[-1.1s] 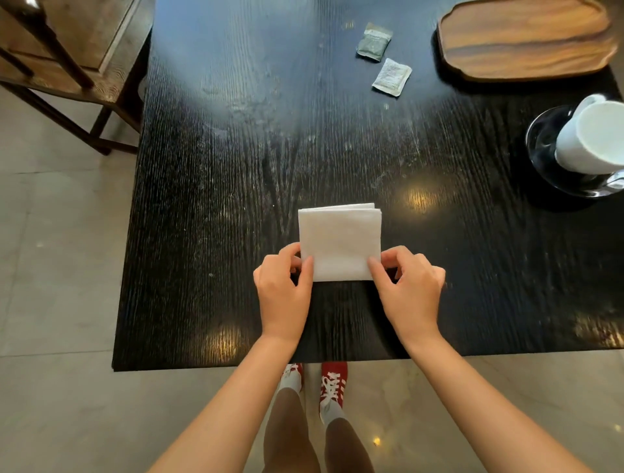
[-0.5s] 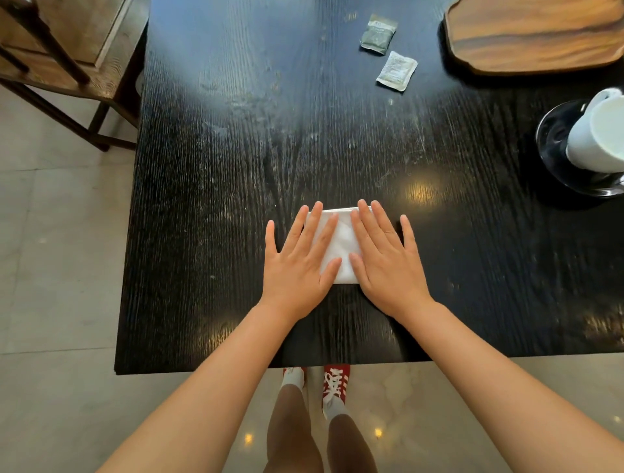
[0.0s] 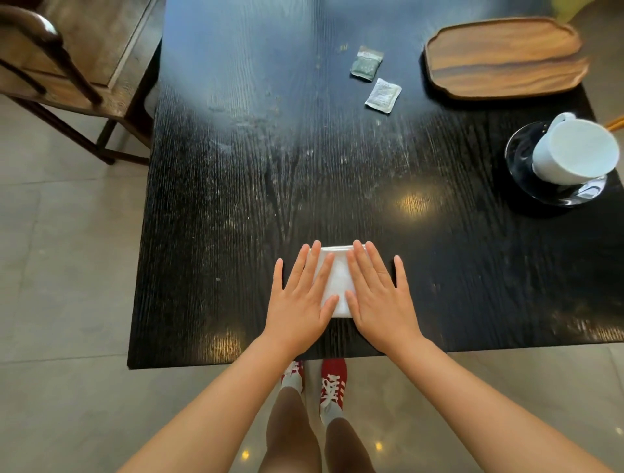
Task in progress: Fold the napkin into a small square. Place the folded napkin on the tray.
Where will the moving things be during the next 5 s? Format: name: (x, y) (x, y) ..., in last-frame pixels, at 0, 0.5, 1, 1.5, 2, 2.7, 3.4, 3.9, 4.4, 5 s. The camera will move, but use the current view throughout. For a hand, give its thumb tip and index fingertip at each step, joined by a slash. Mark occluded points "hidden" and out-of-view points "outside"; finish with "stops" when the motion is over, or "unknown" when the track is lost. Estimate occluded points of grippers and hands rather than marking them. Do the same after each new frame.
white folded napkin: (339, 281) (341, 287) (346, 289) (343, 277) (368, 230) (442, 169) (476, 55) (492, 54) stops
left hand: (333, 293)/(326, 251) (313, 273)/(317, 270) (313, 278)/(322, 274) (300, 260)/(305, 256) (324, 224)/(327, 196) (411, 171)/(406, 148) (442, 66)/(450, 52) (467, 63)/(468, 50) (503, 60)/(484, 37) (373, 39)/(360, 36)
right hand: (351, 287)/(357, 249) (353, 293)/(361, 254) (376, 281)/(391, 257) (381, 268)/(377, 258) (414, 226)/(411, 217) (484, 173)/(473, 157) (506, 54)/(510, 41) (522, 50)/(521, 46) (519, 50)/(503, 33) (432, 63)/(425, 50)

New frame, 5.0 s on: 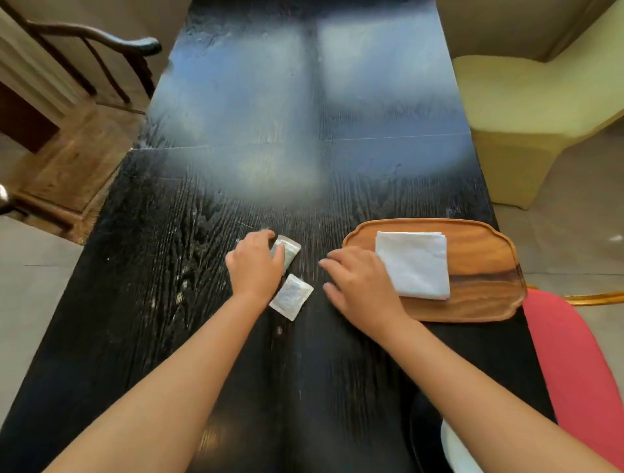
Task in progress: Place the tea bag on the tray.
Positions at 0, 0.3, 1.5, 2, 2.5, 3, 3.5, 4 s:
green tea bag: (285, 252) (281, 256) (265, 329) (259, 349) (294, 329) (481, 277) (482, 267) (477, 268)
white tea bag: (292, 296) (287, 301) (246, 330) hidden hidden hidden hidden hidden
left hand: (279, 242)/(270, 233) (278, 256)/(269, 244) (252, 341)/(264, 330) (255, 349)/(261, 338) (280, 342)/(283, 338) (465, 290)/(471, 287) (496, 314)/(495, 288) (496, 315)/(492, 278)
right hand: (330, 285)/(326, 267) (300, 321)/(287, 293) (276, 327)/(275, 321) (274, 338)/(268, 336) (311, 317)/(313, 312) (490, 269)/(489, 270) (481, 258)/(489, 261) (488, 253)/(489, 253)

